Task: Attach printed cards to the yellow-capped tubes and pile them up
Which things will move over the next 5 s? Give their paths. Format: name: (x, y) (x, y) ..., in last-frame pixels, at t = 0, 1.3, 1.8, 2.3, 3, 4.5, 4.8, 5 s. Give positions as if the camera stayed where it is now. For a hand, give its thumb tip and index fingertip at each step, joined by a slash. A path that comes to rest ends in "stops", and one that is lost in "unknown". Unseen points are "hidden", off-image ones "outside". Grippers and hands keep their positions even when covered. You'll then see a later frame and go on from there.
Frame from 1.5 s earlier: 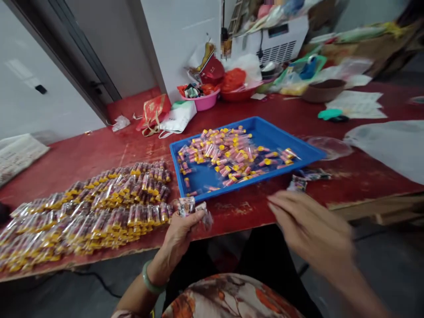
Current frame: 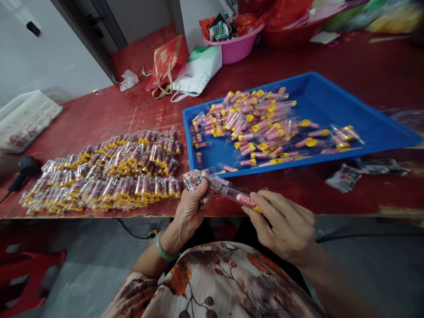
stack of printed card sleeves: (195, 180) (212, 191) (215, 194) (217, 196) (221, 198) (95, 173) (110, 153) (99, 147)
yellow-capped pink tube: (242, 199) (252, 198) (279, 222) (267, 221) (250, 219) (106, 167) hidden hidden
left hand: (209, 179)/(204, 185) (230, 196)/(230, 194) (240, 203)/(228, 203) (243, 205)/(229, 204) (248, 211)/(231, 213) (117, 174)/(112, 175) (123, 161)/(108, 160) (121, 152)/(110, 157)
right hand: (247, 207)/(248, 197) (256, 214)/(256, 209) (276, 229)/(276, 217) unknown

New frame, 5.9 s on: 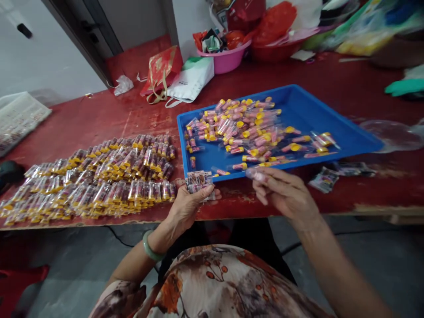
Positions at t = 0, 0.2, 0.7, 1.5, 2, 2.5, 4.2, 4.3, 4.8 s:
stack of printed card sleeves: (199, 182) (209, 184) (223, 193) (231, 193) (227, 195) (228, 202) hidden (86, 150) (180, 185)
yellow-capped pink tube: (258, 176) (254, 215) (241, 223) (281, 226) (263, 218) (251, 210) hidden hidden hidden
left hand: (216, 186)/(212, 186) (228, 190)/(221, 188) (240, 198)/(234, 194) (252, 194)/(241, 193) (246, 196)/(241, 195) (257, 214)/(248, 205) unknown
right hand: (263, 177)/(253, 171) (256, 208)/(248, 213) (242, 211)/(242, 221) (285, 228)/(291, 223) (262, 230)/(274, 218) (252, 223)/(267, 207) unknown

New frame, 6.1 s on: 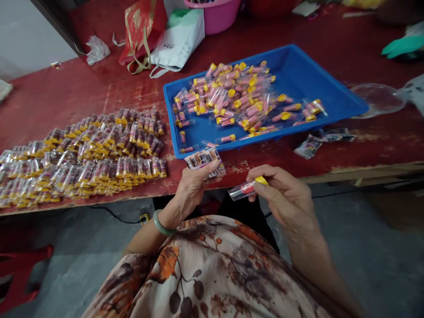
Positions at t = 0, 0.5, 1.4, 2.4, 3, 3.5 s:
stack of printed card sleeves: (203, 161) (204, 168) (201, 164) (205, 166) (217, 177) (215, 177)
yellow-capped pink tube: (248, 188) (248, 183) (235, 183) (234, 182) (235, 179) (231, 179)
left hand: (220, 161)/(214, 158) (221, 162)/(217, 166) (217, 162)/(211, 161) (223, 170)/(215, 167) (239, 192)/(234, 182) (235, 191)/(234, 181)
right hand: (255, 184)/(252, 177) (247, 189)/(259, 182) (231, 193)/(240, 188) (229, 193)/(237, 189) (232, 188)/(245, 167) (236, 189)/(237, 176)

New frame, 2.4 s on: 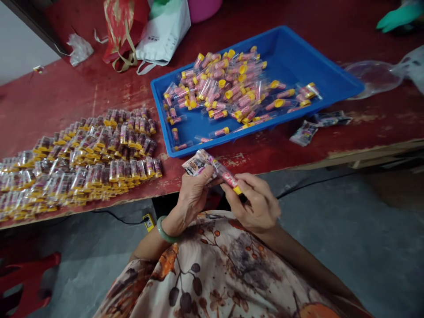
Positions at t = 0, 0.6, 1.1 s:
stack of printed card sleeves: (197, 163) (210, 173) (208, 173)
left hand: (216, 165)/(208, 163) (233, 188)/(228, 176) (229, 187)/(228, 176)
right hand: (224, 189)/(231, 184) (226, 184)/(237, 161) (231, 184)/(230, 171)

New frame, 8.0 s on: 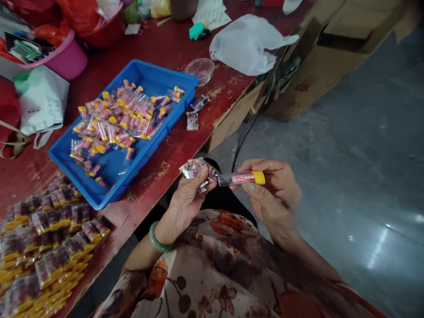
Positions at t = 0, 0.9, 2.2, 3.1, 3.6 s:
stack of printed card sleeves: (195, 170) (190, 172) (193, 178) (195, 184) (198, 188)
yellow-capped pink tube: (242, 178) (211, 176) (212, 179) (214, 185) (217, 189)
left hand: (209, 166)/(204, 169) (204, 170)/(202, 170) (217, 185)/(213, 180) (219, 189)/(217, 185) (224, 196)/(219, 190)
right hand: (243, 183)/(255, 170) (211, 193)/(219, 179) (225, 190)/(223, 192) (228, 194)/(223, 195) (229, 196)/(223, 197)

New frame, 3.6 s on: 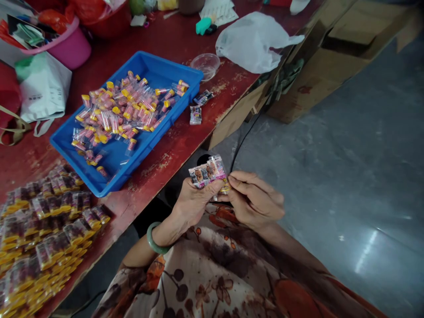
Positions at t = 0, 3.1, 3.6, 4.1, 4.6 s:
stack of printed card sleeves: (201, 175) hidden (83, 214) (138, 188) (144, 183)
yellow-capped pink tube: hidden hidden (122, 146) (157, 179) (176, 174)
right hand: (231, 184)/(225, 183) (126, 152)/(125, 157) (124, 153)/(119, 149) (150, 178)/(158, 182) (178, 172)/(176, 170)

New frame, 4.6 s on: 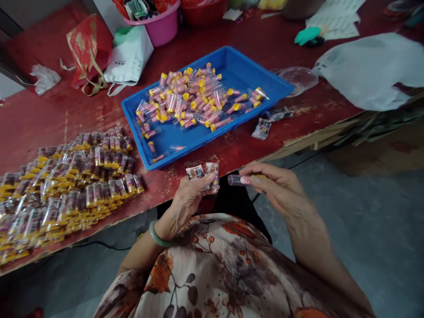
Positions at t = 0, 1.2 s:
stack of printed card sleeves: (202, 174) (214, 173)
yellow-capped pink tube: (241, 180) (251, 200)
left hand: (217, 174)/(213, 172) (225, 169)/(224, 171)
right hand: (246, 179)/(242, 175) (245, 199)/(253, 198)

